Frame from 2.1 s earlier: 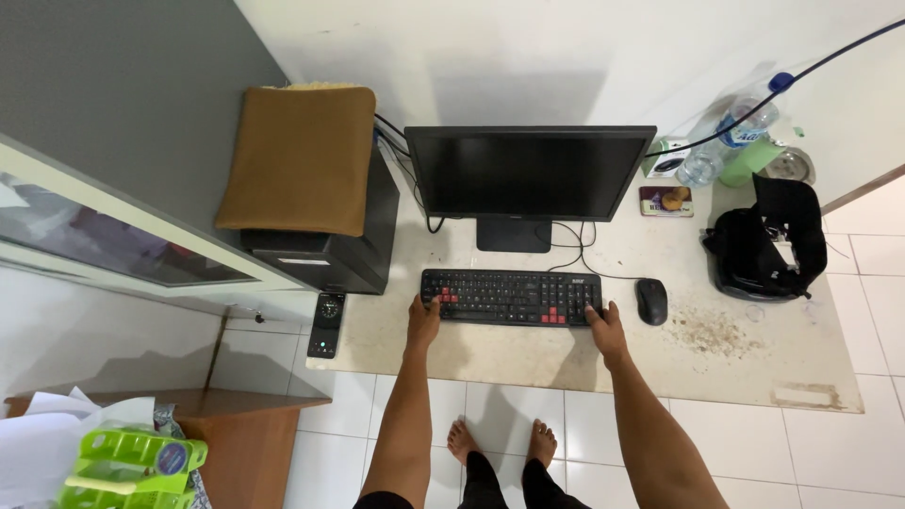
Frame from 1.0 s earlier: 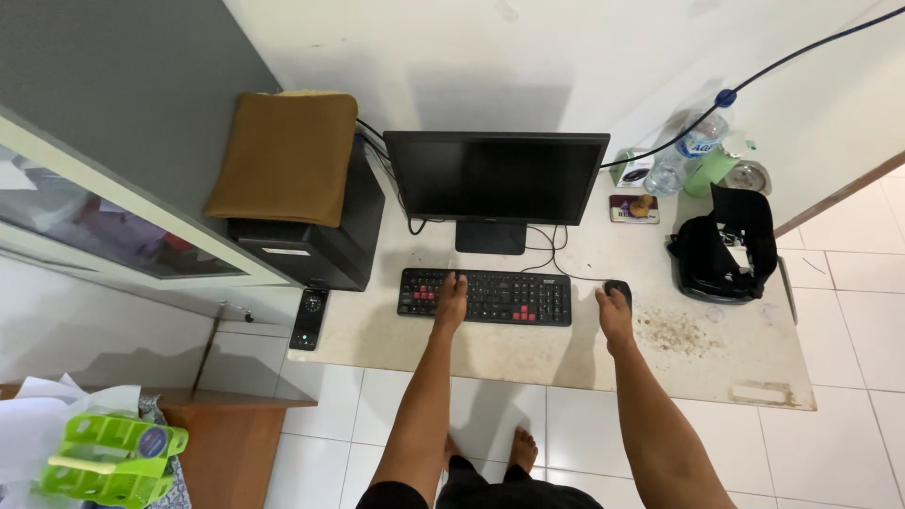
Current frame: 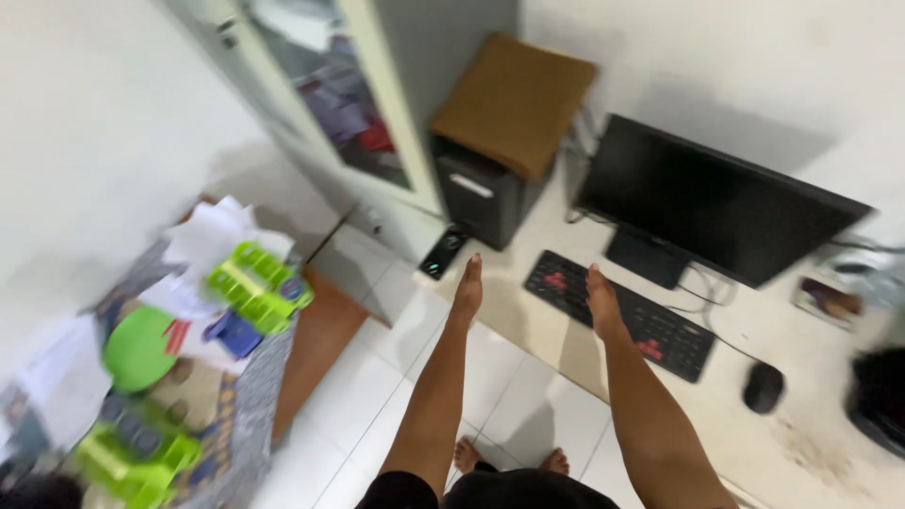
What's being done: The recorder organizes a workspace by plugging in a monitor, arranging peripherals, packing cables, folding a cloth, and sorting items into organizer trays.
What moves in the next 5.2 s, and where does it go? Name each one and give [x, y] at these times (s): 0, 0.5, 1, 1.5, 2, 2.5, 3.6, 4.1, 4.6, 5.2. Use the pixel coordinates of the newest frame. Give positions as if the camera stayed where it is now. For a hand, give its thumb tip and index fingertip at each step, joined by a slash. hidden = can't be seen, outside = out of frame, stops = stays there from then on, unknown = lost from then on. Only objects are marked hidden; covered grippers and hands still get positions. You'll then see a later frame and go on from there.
green plastic caddy with pale handle: [259, 287] [259, 287] [259, 287] [259, 287] [259, 287] [259, 287] [265, 314] [247, 313] [207, 319] [177, 337]
sealed cup with blue lid: [293, 290] [293, 290] [293, 290] [293, 290] [293, 290] [293, 290] [306, 319] [290, 329] [253, 337] [231, 320]
blue hole punch: [233, 334] [233, 334] [233, 334] [233, 334] [233, 334] [233, 334] [251, 365] [200, 404] [203, 412] [144, 439]
left hand: [475, 257]/[477, 253] [319, 301]/[322, 297] [221, 372]/[232, 360] [193, 394]/[208, 374] [206, 377]/[216, 357] [217, 370]/[230, 361] [250, 365]/[255, 364] [214, 420]/[223, 415] [217, 421]/[220, 417] [185, 414]/[162, 412]
right hand: [596, 265]/[591, 270] [423, 253]/[428, 256] [316, 288]/[324, 287] [273, 292]/[286, 290] [285, 290]/[300, 294] [294, 284]/[307, 286] [318, 332]/[314, 295] [307, 340]/[304, 306] [279, 353]/[264, 309] [253, 331]/[253, 297]

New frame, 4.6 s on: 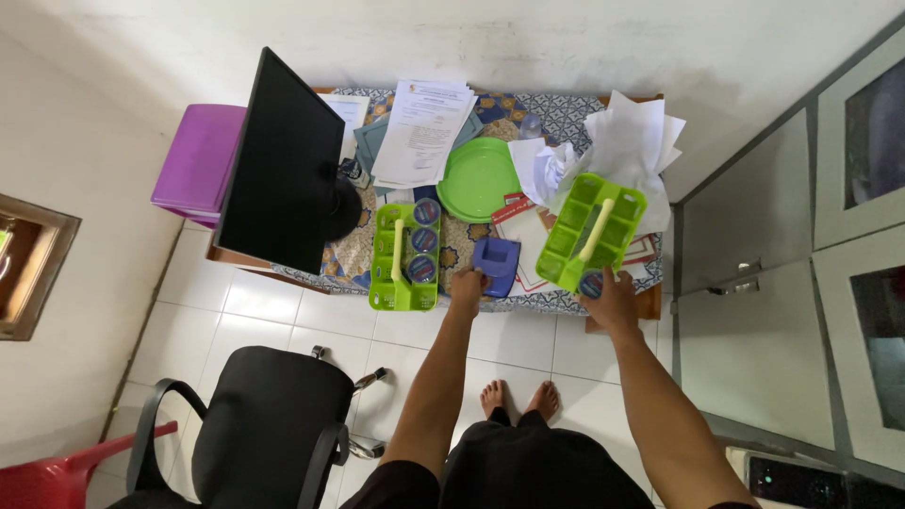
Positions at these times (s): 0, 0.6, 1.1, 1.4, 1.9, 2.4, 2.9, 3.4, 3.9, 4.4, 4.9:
green plastic caddy with pale handle: [591, 235] [572, 231] [572, 231] [572, 231] [572, 231] [572, 231] [572, 231] [572, 231] [589, 249] [589, 245] [555, 204]
sealed cup with blue lid: [593, 284] [612, 269] [486, 193] [379, 209] [357, 215] [338, 226] [336, 254] [358, 287] stops
blue hole punch: [495, 266] [464, 264] stops
left hand: [482, 268]/[487, 268] [489, 255]/[482, 235] [446, 218]/[443, 209] [400, 222]/[394, 209] [407, 231]/[410, 217] [407, 228]/[410, 213] [403, 227]/[406, 216] [394, 228]/[386, 210] [467, 248]/[470, 232] [481, 264]/[480, 253] [487, 262]/[485, 254]
right hand: [573, 298]/[606, 259] [589, 271]/[619, 247] [505, 207]/[529, 180] [431, 232]/[446, 198] [419, 253]/[436, 217] [415, 274]/[422, 241] [417, 285]/[417, 255] [492, 234]/[498, 223] [586, 253]/[601, 251] [590, 258]/[591, 265] [576, 222]/[574, 216]

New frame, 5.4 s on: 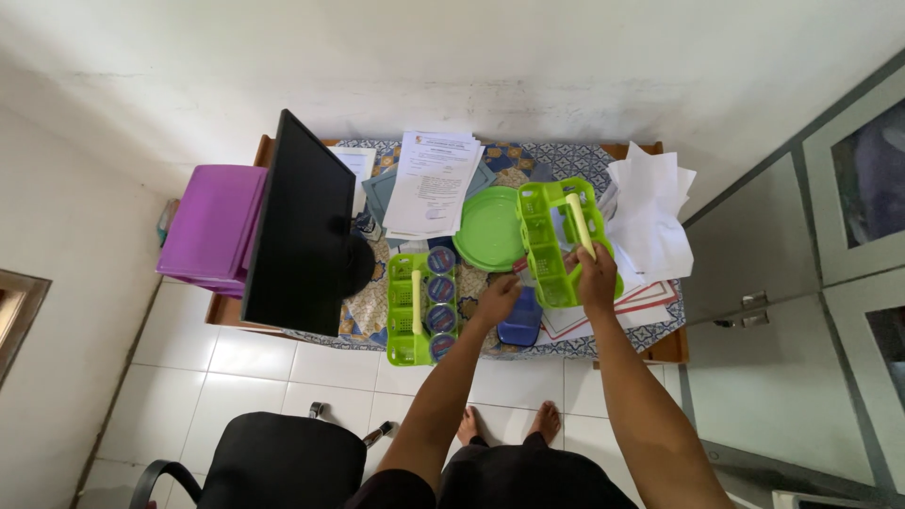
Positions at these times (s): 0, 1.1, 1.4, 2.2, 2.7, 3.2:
green plastic caddy with pale handle: [566, 240] [566, 254] [571, 250] [578, 248] [595, 241] [587, 261]
stack of green plastic plates: [492, 229] [492, 229] [487, 238] [494, 207] [506, 179] [523, 203]
left hand: [521, 285]/[517, 275] [520, 259]/[529, 258] [486, 269]/[473, 272] [495, 240]/[487, 246] [480, 225]/[478, 232] [481, 241]/[482, 224]
right hand: [581, 248]/[574, 250] [596, 271]/[589, 275] [600, 269]/[594, 271] [606, 266]/[602, 269] [621, 266]/[613, 268] [614, 282]/[600, 296]

